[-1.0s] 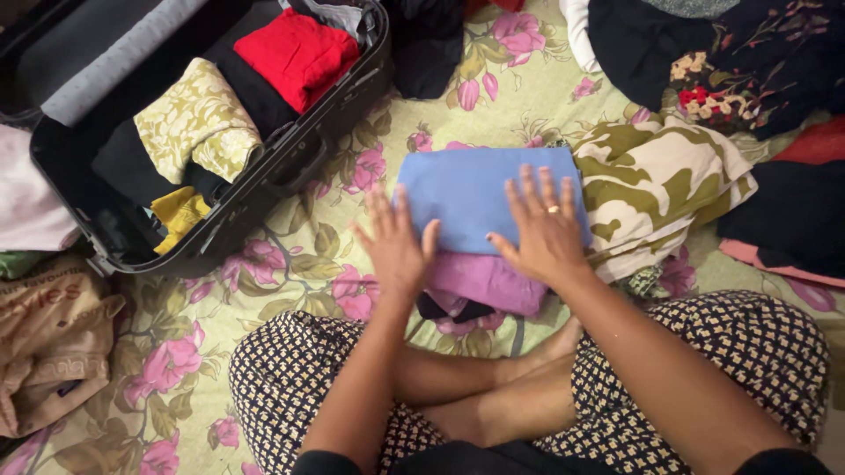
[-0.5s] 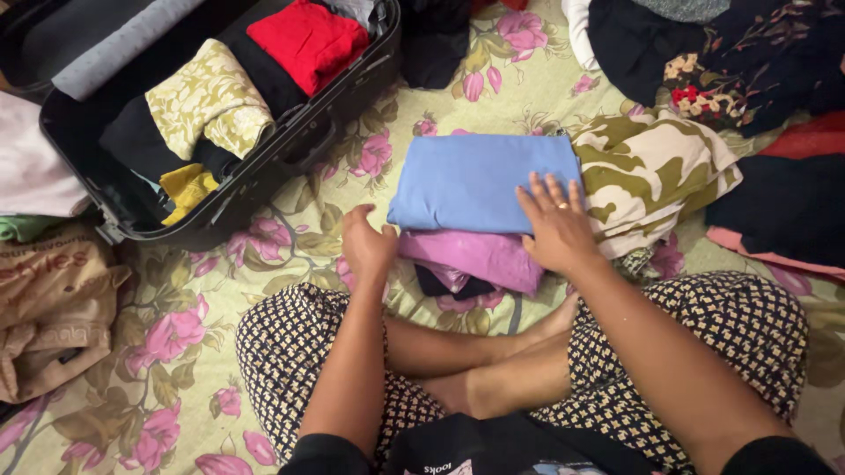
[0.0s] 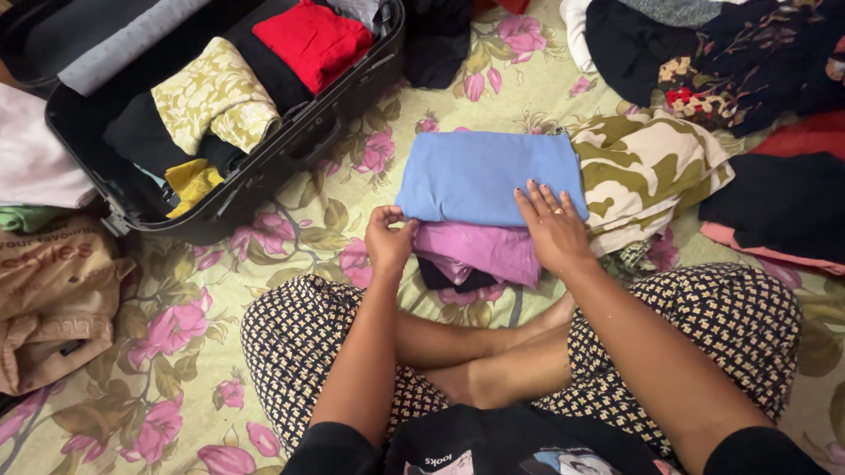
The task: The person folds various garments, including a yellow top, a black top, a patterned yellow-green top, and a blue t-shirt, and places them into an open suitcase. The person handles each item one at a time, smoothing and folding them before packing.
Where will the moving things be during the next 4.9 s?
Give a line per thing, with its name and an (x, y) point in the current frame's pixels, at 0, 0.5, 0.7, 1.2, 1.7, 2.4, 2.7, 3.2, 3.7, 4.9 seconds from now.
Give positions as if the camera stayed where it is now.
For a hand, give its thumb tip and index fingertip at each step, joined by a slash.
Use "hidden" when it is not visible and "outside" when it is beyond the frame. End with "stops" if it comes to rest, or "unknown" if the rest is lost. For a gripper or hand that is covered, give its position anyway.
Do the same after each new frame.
folded blue t-shirt: (491, 179) (491, 179) (491, 179) (491, 179) (491, 179) (491, 179) (491, 179) (491, 179) (491, 179) (507, 217)
left hand: (417, 221)/(401, 212) (383, 229)/(384, 217) (409, 206)/(409, 190) (431, 198)/(400, 177) (444, 194)/(408, 171) (434, 168)/(405, 155) (499, 163)/(484, 143) (456, 172)/(435, 148) (451, 213)/(438, 184) (529, 237)/(545, 210)
right hand: (539, 219)/(520, 192) (554, 232)/(526, 194) (515, 228)/(512, 187) (512, 215)/(547, 174) (496, 210)/(529, 172) (491, 184)/(532, 150) (485, 179)/(493, 143) (493, 187)/(518, 153) (529, 222)/(544, 183) (476, 244)/(470, 217)

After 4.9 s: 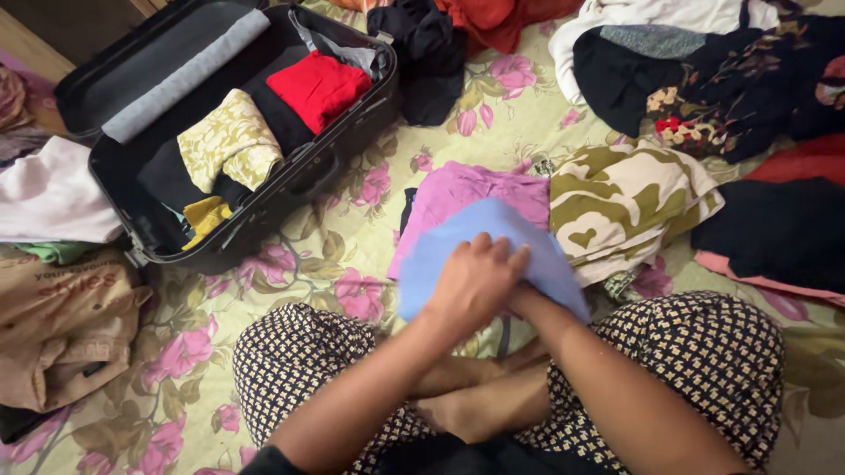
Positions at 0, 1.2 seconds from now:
folded blue t-shirt: (488, 257) (426, 283)
left hand: (502, 280)/(516, 253) (380, 275)/(404, 265)
right hand: (462, 283)/(458, 256) (551, 212)/(550, 209)

